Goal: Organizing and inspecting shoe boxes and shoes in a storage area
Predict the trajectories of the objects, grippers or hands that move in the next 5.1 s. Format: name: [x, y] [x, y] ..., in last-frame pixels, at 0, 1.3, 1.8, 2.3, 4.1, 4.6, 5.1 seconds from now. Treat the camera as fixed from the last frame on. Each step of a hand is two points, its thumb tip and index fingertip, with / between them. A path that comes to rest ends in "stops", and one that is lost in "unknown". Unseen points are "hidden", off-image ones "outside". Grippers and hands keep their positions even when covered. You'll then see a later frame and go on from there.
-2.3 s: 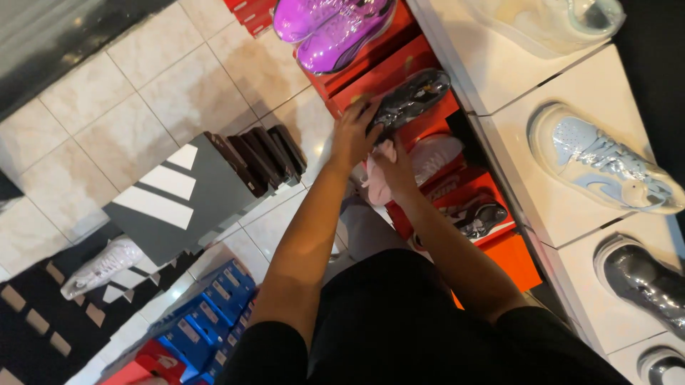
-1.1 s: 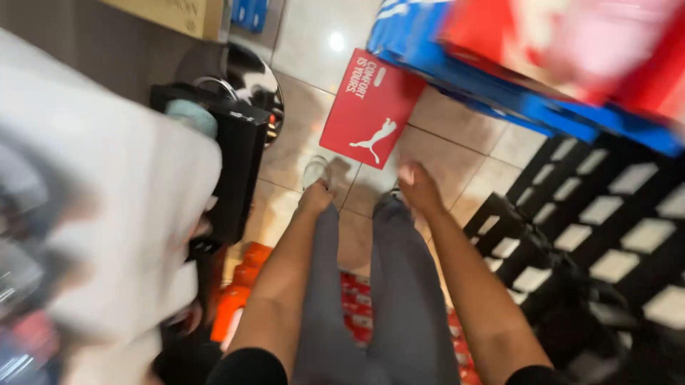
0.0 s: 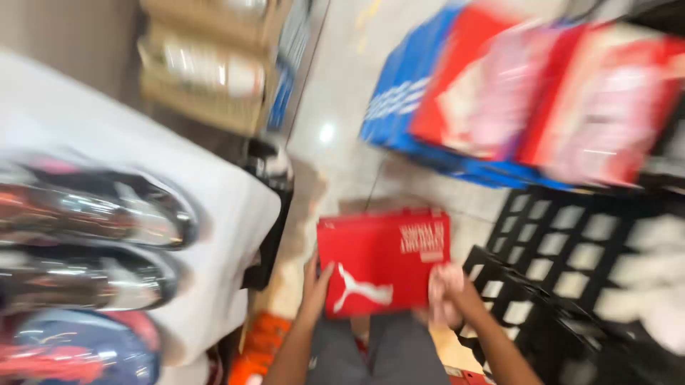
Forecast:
pink cloth: [444, 294] outside outside outside outside outside outside
red Puma shoe box: [383, 263] outside outside outside outside outside outside
left hand: [337, 262]/[323, 247] outside outside outside outside outside outside
right hand: [440, 285]/[442, 264] outside outside outside outside outside outside

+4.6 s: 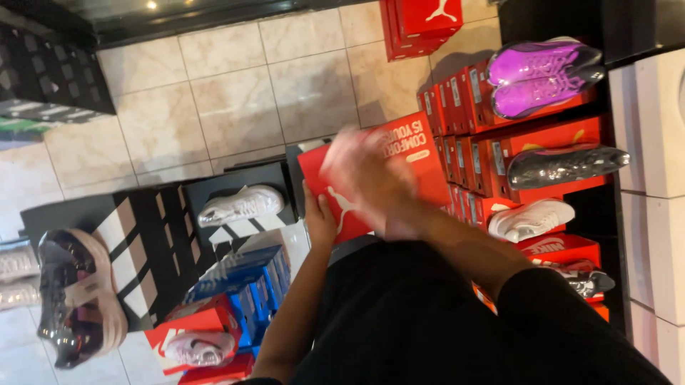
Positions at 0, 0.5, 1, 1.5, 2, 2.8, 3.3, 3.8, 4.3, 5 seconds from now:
pink cloth: [353, 171] [419, 159] [442, 205] [369, 238] [351, 233] [294, 226] [294, 184] [292, 165] [303, 192] [286, 227]
red Puma shoe box: [375, 179] [372, 181] [374, 172] [379, 165] [366, 168] [359, 178] [365, 178] [365, 170] [374, 174] [392, 188]
left hand: [323, 196]/[305, 180] [327, 195]/[308, 180] [324, 192]/[307, 175] [325, 190]/[306, 176] [319, 193]/[298, 180] [302, 219]/[290, 207] [297, 186]/[289, 173] [287, 151]/[285, 148] [301, 169]/[292, 167] [268, 216]/[271, 207]
right hand: [369, 172]/[363, 157] [413, 119]/[412, 123] [459, 197]/[457, 197] [392, 248]/[346, 241] [362, 235]/[365, 215] [385, 178]/[385, 170] [397, 176]/[423, 141] [398, 178]/[426, 142] [421, 184]/[431, 152] [475, 199]/[472, 184]

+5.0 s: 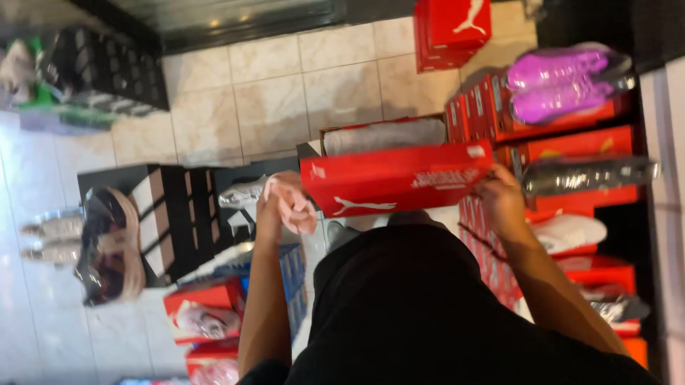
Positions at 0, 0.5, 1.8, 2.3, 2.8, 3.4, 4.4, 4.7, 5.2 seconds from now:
pink cloth: [292, 202] [290, 215] [412, 250] [406, 253] [401, 285] [422, 258] [457, 215] [444, 209] [438, 152]
red Puma shoe box: [394, 171] [388, 220] [388, 233] [390, 233] [386, 235] [389, 227] [377, 166] [377, 170] [362, 173]
left hand: [275, 189]/[281, 183] [310, 194]/[312, 191] [323, 269]/[325, 259] [324, 268]/[325, 260] [321, 266]/[324, 260] [322, 265]/[326, 259] [322, 175]/[311, 171] [324, 171]/[316, 165] [331, 220]/[326, 218]
right hand: [475, 187]/[473, 171] [482, 264]/[475, 251] [413, 267]/[405, 258] [394, 273]/[381, 259] [400, 290]/[386, 284] [409, 275]/[398, 255] [449, 201]/[459, 186] [440, 186]/[445, 188] [422, 137]/[431, 127]

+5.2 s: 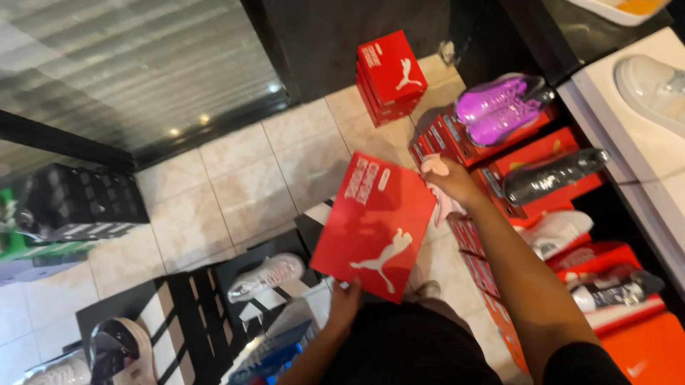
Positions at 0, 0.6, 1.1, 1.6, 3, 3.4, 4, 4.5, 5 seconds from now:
pink cloth: [439, 187] [430, 292] [446, 298] [419, 288] [540, 299] [598, 265] [606, 189] [570, 90] [559, 100]
red Puma shoe box: [375, 226] [383, 225] [387, 225] [388, 218] [437, 199] [463, 172] [440, 103] [428, 85] [454, 69]
left hand: [357, 279]/[349, 279] [348, 230]/[333, 217] [356, 243]/[346, 236] [364, 236]/[344, 231] [399, 222]/[387, 208] [437, 199]/[416, 192] [422, 127]/[404, 128] [415, 94]/[394, 104] [436, 92]/[415, 90]
right hand: [421, 179]/[425, 168] [424, 282]/[416, 267] [456, 283]/[447, 274] [435, 256]/[419, 263] [547, 263]/[536, 272] [599, 246]/[581, 233] [593, 177]/[590, 168] [552, 72]/[550, 79] [560, 74]/[552, 82]

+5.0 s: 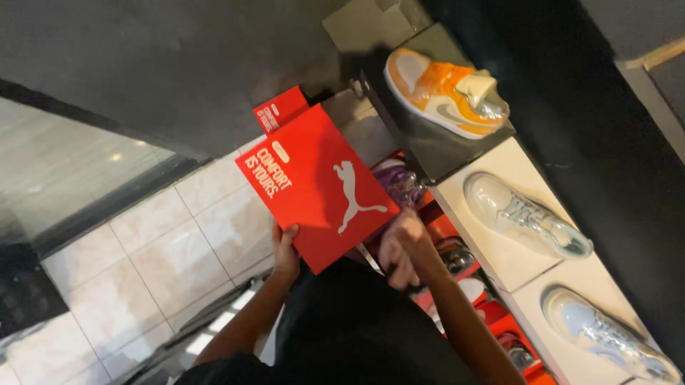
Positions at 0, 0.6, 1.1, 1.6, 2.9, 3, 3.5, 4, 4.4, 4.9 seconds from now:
pink cloth: [399, 257] [407, 230] [390, 170] [384, 172] hidden hidden [226, 218] [262, 216] [266, 227] [275, 232]
red Puma shoe box: [318, 188] [351, 149] [331, 89] [328, 74] [268, 125] [268, 110] [258, 145] [258, 175] [271, 191] [265, 187]
left hand: [296, 226]/[282, 212] [266, 173]/[273, 167] [245, 81]/[257, 80] [251, 68]/[249, 56] [155, 59]/[192, 69] [165, 33]/[204, 48] [223, 121]/[231, 115] [254, 157]/[275, 149] [266, 179]/[288, 177] [279, 184]/[290, 183]
right hand: [397, 233]/[397, 227] [421, 188]/[414, 203] [395, 137]/[407, 138] [397, 144]/[401, 147] [348, 220]/[345, 207] [340, 217]/[336, 203] [252, 206]/[266, 212] [283, 216]/[284, 212] [284, 222]/[280, 221] [281, 221]/[278, 225]

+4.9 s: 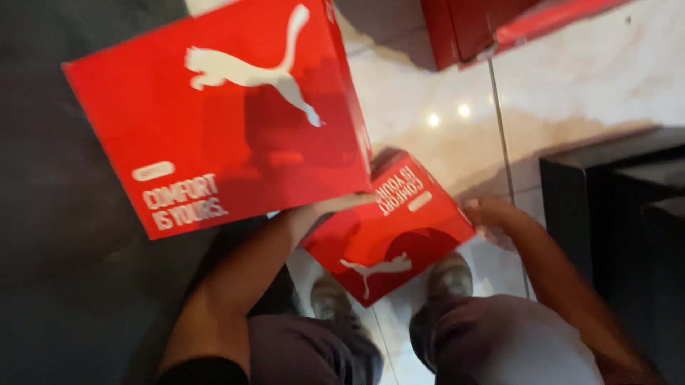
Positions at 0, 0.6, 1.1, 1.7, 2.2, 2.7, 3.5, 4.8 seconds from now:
pink cloth: [487, 227] [371, 119] [421, 93] [526, 199] [527, 208] [391, 128] [417, 125] [429, 24]
red Puma shoe box: [387, 228] [361, 272] [361, 272] hidden hidden hidden hidden hidden
red Puma shoe box: [219, 118] [216, 128] [264, 114] [396, 287] [388, 262] outside stops
red Puma shoe box: hidden hidden hidden [136, 183] [136, 183] [198, 212] [265, 154] [232, 160]
left hand: [396, 202]/[393, 169] [185, 233]/[211, 162] [192, 138]/[149, 125] [268, 302]/[253, 293] [325, 236]/[313, 236] [271, 167]/[217, 147] [239, 129]/[236, 133] [195, 149]/[197, 132]
right hand: [465, 208]/[466, 215] [307, 97]/[333, 72] [373, 86]/[380, 45] [503, 206]/[463, 165] [497, 222]/[469, 183] [360, 126]/[371, 75] [421, 62]/[401, 78] outside/[382, 14]

